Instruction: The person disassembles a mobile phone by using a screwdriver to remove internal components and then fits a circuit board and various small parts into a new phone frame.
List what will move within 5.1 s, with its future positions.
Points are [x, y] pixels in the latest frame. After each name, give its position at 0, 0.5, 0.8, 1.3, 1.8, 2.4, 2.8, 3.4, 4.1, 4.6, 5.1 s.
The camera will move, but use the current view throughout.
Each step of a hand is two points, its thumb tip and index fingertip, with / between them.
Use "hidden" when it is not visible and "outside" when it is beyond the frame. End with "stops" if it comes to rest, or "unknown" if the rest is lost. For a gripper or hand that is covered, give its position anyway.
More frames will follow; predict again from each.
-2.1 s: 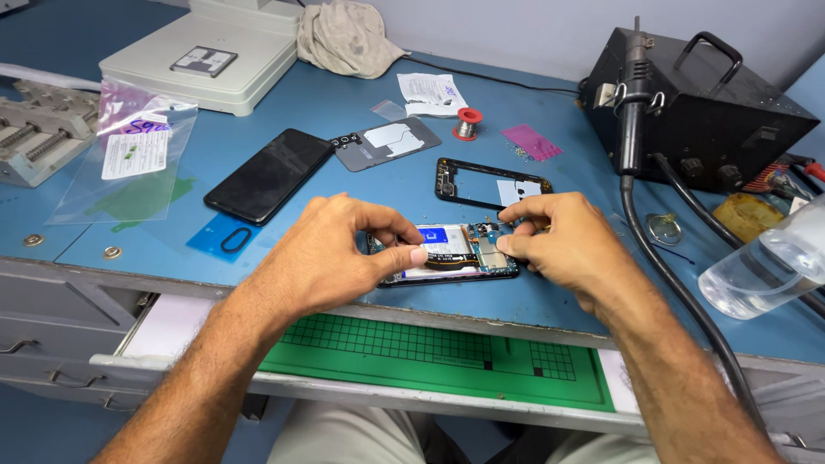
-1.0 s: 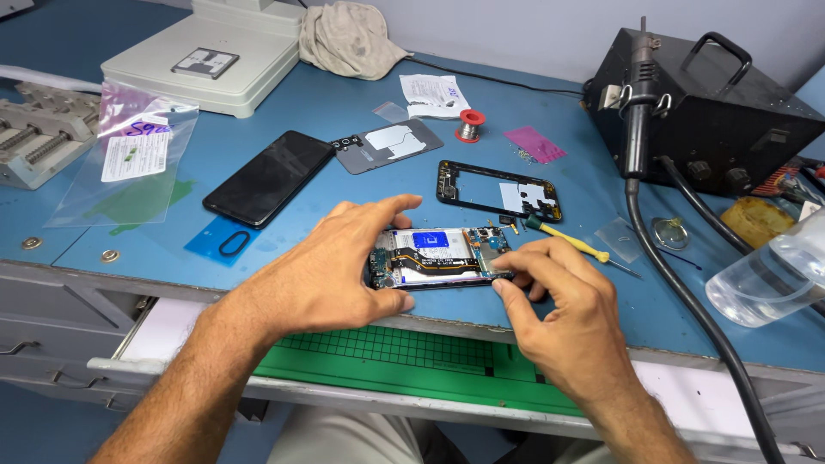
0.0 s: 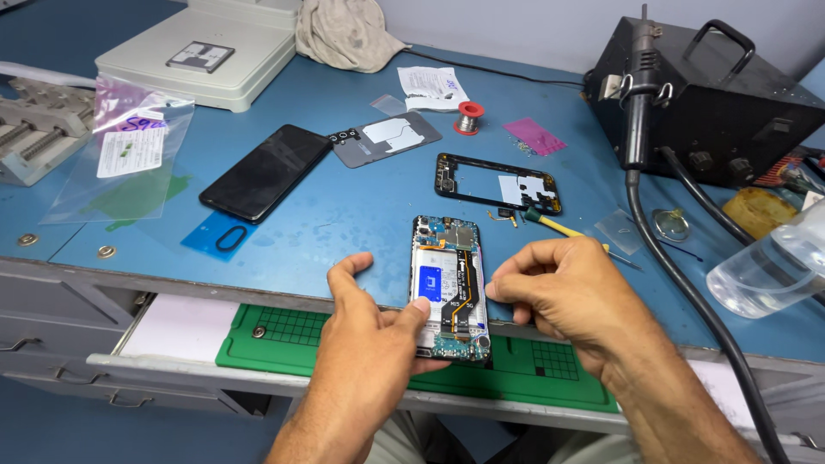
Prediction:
left hand: [424, 295]/[365, 263] [426, 295]/[392, 280] [428, 294]/[396, 276] [435, 297]/[405, 276] [438, 305]/[412, 284] [434, 308]/[409, 290] stops
right hand: [493, 289]/[498, 292] [497, 289]/[501, 294] [498, 289]/[502, 295] [496, 272]/[502, 279] [495, 259]/[496, 265] [490, 245]/[492, 250] [498, 254]/[498, 255] [492, 251]/[493, 254] [488, 236]/[490, 244] [495, 268]/[500, 269] [486, 244]/[490, 248]

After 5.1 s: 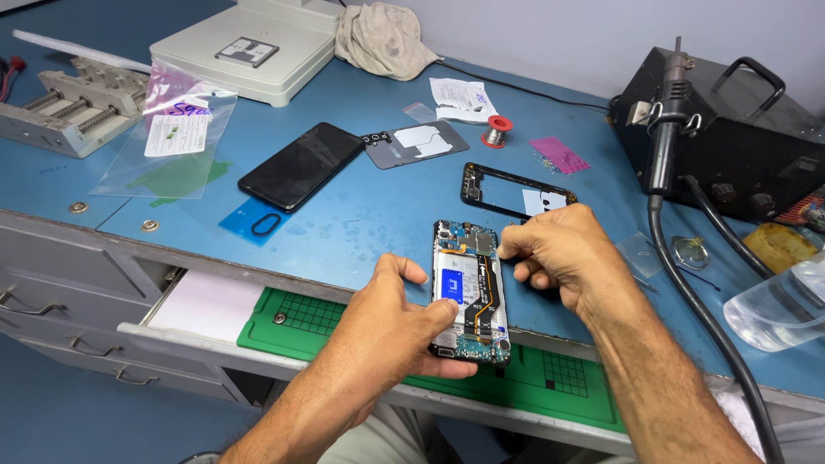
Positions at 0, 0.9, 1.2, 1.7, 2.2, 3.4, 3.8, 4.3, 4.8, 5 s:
opened phone with exposed battery and circuit board: [468, 291] [504, 286] [499, 282] [488, 298] [493, 305] [439, 206] [439, 223] [435, 218] [424, 223] [421, 229]
left hand: [453, 299]/[428, 286] [484, 301]/[480, 275] [502, 243]/[494, 204] [489, 261]/[496, 224] [499, 256]/[493, 246] [490, 234]/[452, 194] [487, 243]/[452, 204] [481, 242]/[440, 200] [445, 227]/[431, 205] [434, 223]/[430, 213]
right hand: [505, 246]/[508, 250] [513, 217]/[504, 206] [518, 216]/[523, 167] [507, 232]/[511, 187] [519, 229]/[517, 204] [514, 243]/[513, 230] [513, 248]/[514, 253] [500, 265]/[501, 246] [519, 253]/[510, 248] [536, 234]/[542, 236]

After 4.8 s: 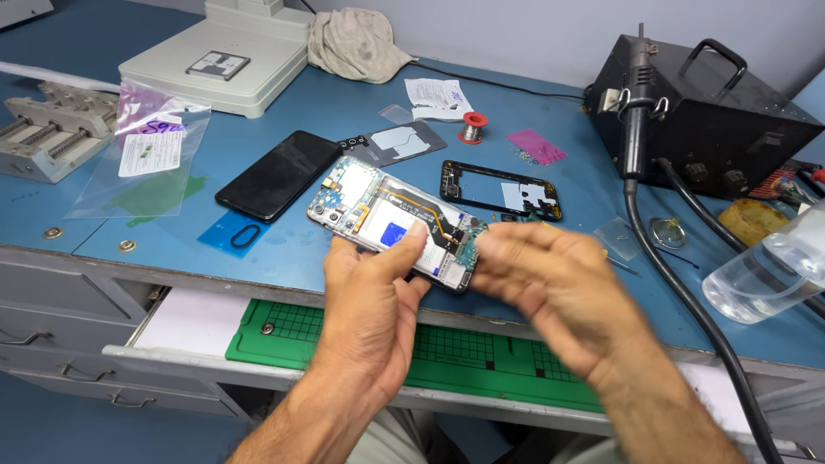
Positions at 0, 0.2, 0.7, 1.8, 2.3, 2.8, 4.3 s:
opened phone with exposed battery and circuit board: [397, 224] [395, 231] [408, 244] [408, 234] [411, 235] [411, 247] [465, 197]
left hand: [417, 227]/[403, 206] [407, 224]/[403, 214] [405, 227]/[406, 202] [407, 229]/[405, 212] [406, 231]/[410, 203] [395, 232]/[393, 221] [498, 213]/[407, 107]
right hand: [495, 247]/[486, 243] [513, 227]/[520, 229] [520, 233]/[516, 229] [407, 276]/[404, 254] [409, 282]/[408, 262] [406, 281]/[421, 249] [496, 172]/[499, 168]

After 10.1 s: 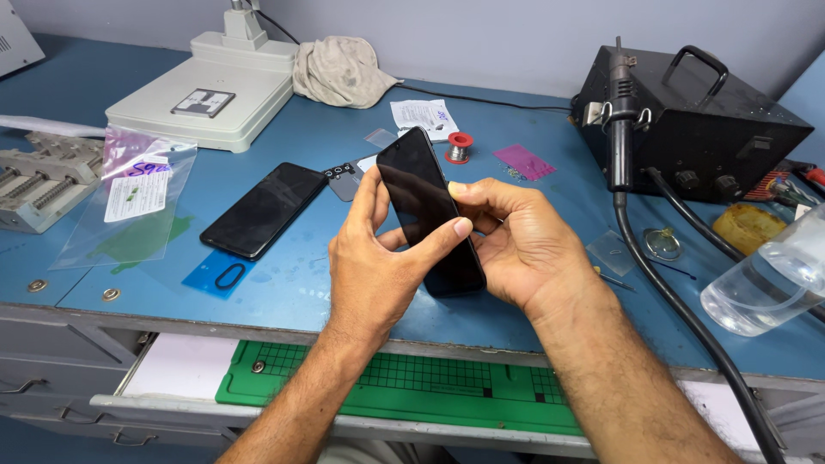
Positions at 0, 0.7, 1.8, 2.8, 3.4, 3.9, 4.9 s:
opened phone with exposed battery and circuit board: [431, 211] [429, 212] [411, 211] [425, 229] [444, 223] [402, 230] [425, 256]
left hand: [459, 224]/[381, 162] [458, 224]/[382, 161] [426, 238]/[372, 141] [468, 236]/[392, 171] [395, 194]/[404, 167] [348, 177]/[408, 174] [436, 239]/[457, 216]
right hand: [463, 185]/[461, 184] [463, 187]/[458, 183] [415, 199]/[394, 176] [468, 204]/[453, 201] [479, 200]/[472, 197] [411, 205]/[411, 193] [433, 204]/[444, 209]

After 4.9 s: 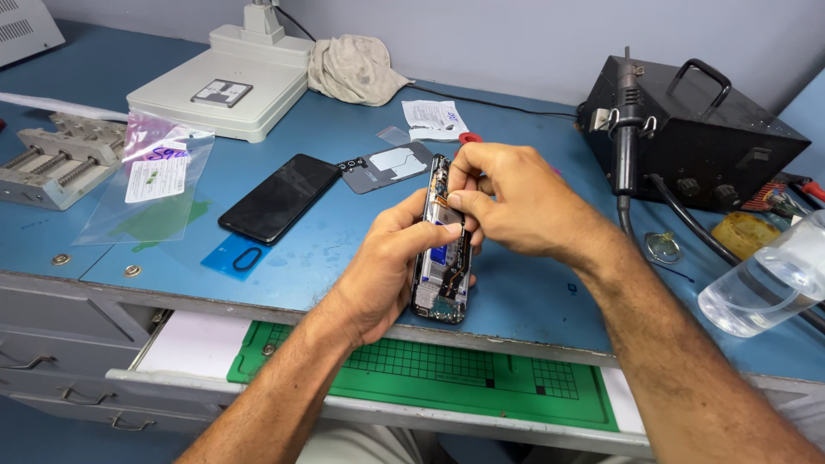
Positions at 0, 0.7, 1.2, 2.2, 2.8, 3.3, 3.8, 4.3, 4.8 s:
opened phone with exposed battery and circuit board: [442, 241] [433, 237] [416, 234] [400, 248] [401, 260] stops
black plastic phone midframe: [536, 203] [536, 203] [536, 203] [536, 203] [536, 203] [501, 197] [520, 169] [503, 206] [506, 203]
yellow screwdriver with green cap: [590, 257] [590, 257] [576, 249] [559, 240] [568, 234] [576, 232] stops
left hand: [454, 225]/[474, 205] [425, 228]/[452, 197] [410, 209]/[429, 202] [394, 231]/[388, 223] [396, 228]/[358, 210] [439, 212]/[463, 144] [433, 202]/[463, 110] [447, 233]/[448, 152] [455, 213]/[466, 153]
right hand: [450, 193]/[459, 199] [444, 205]/[443, 188] [520, 225]/[519, 227] [524, 246]/[535, 254] [580, 213]/[578, 211] [596, 270]/[582, 272] [540, 283]/[551, 282] [539, 281]/[539, 270] [540, 280]/[545, 283]

